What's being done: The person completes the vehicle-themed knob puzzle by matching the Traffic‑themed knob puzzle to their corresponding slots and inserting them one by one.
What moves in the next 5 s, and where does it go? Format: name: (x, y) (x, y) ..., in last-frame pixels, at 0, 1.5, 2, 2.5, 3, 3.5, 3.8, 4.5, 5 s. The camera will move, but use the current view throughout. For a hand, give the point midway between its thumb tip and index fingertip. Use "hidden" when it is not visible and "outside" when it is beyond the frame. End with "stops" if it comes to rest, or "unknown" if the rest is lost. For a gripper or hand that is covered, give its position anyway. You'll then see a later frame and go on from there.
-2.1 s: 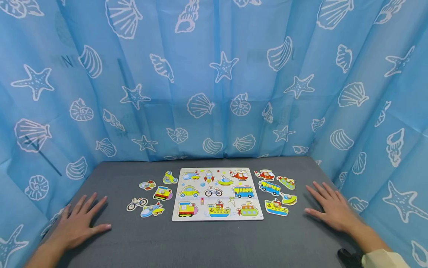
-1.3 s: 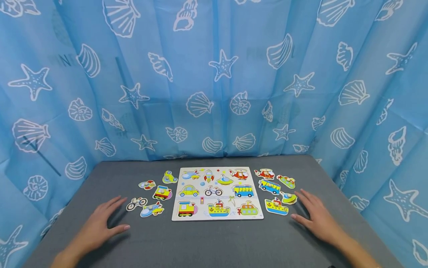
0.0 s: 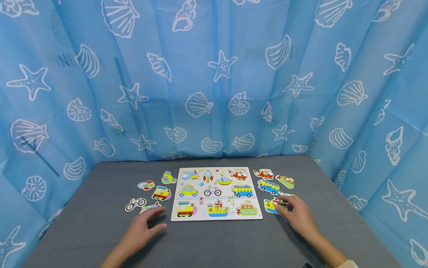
yellow and blue ship puzzle piece: (274, 206) (274, 208) (267, 207) (253, 207) (238, 208) (226, 209) (220, 210) stops
left hand: (171, 217) (182, 213) stops
right hand: (281, 203) (279, 206) (270, 204) (257, 204) (242, 206) (230, 208) (224, 208) (220, 208) (232, 197)

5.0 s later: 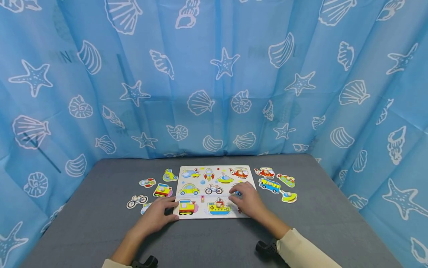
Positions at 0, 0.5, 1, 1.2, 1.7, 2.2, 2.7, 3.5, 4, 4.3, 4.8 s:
blue and yellow bus puzzle piece: (270, 185) (270, 185) (270, 185) (268, 184) (268, 185) (264, 184) (257, 186) (245, 189) stops
right hand: (233, 196) (256, 183) (271, 183) (274, 184) (275, 185) (270, 184) (261, 185) (248, 188) (246, 188) (247, 188) (257, 176)

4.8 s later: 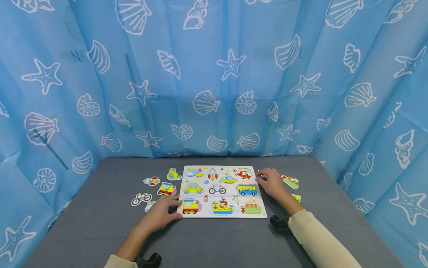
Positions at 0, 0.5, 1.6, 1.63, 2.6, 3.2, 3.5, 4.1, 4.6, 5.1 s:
red helicopter puzzle piece: (269, 173) (269, 173) (267, 173) (267, 173) (253, 173) (244, 173) stops
right hand: (261, 177) (270, 171) (273, 173) (273, 173) (260, 173) (251, 173) (248, 174) (247, 174) (247, 174) (254, 174)

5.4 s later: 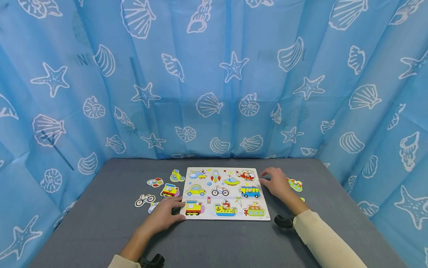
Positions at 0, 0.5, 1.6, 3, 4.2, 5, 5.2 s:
yellow flying saucer puzzle piece: hidden hidden (295, 200) (273, 196) (243, 184) (232, 180) (231, 180)
right hand: (265, 178) (277, 186) (297, 199) (278, 194) (248, 182) (236, 180) (235, 180)

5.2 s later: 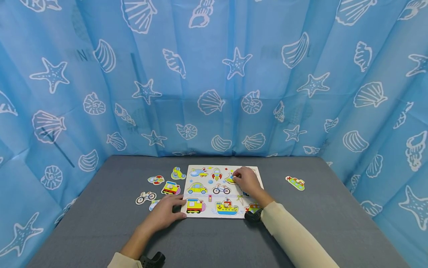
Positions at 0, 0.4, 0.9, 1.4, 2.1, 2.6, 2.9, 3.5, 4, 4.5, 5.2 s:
green and orange submarine puzzle piece: (296, 182) (296, 182) (296, 182) (296, 182) (296, 182) (296, 182) (296, 182) (297, 183) (296, 185) (288, 188) (276, 199)
right hand: (237, 178) (236, 178) (236, 178) (244, 172) (267, 169) (285, 171) (296, 174) (302, 180) (302, 184) (294, 187) (280, 196)

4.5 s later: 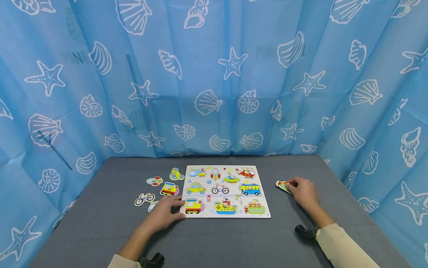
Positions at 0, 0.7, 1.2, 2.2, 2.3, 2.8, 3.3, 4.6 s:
green and orange submarine puzzle piece: (286, 187) (274, 197) (264, 206) (255, 208) stops
right hand: (292, 185) (278, 195) (270, 202) (259, 206) (259, 206) (257, 206) (256, 206) (261, 181)

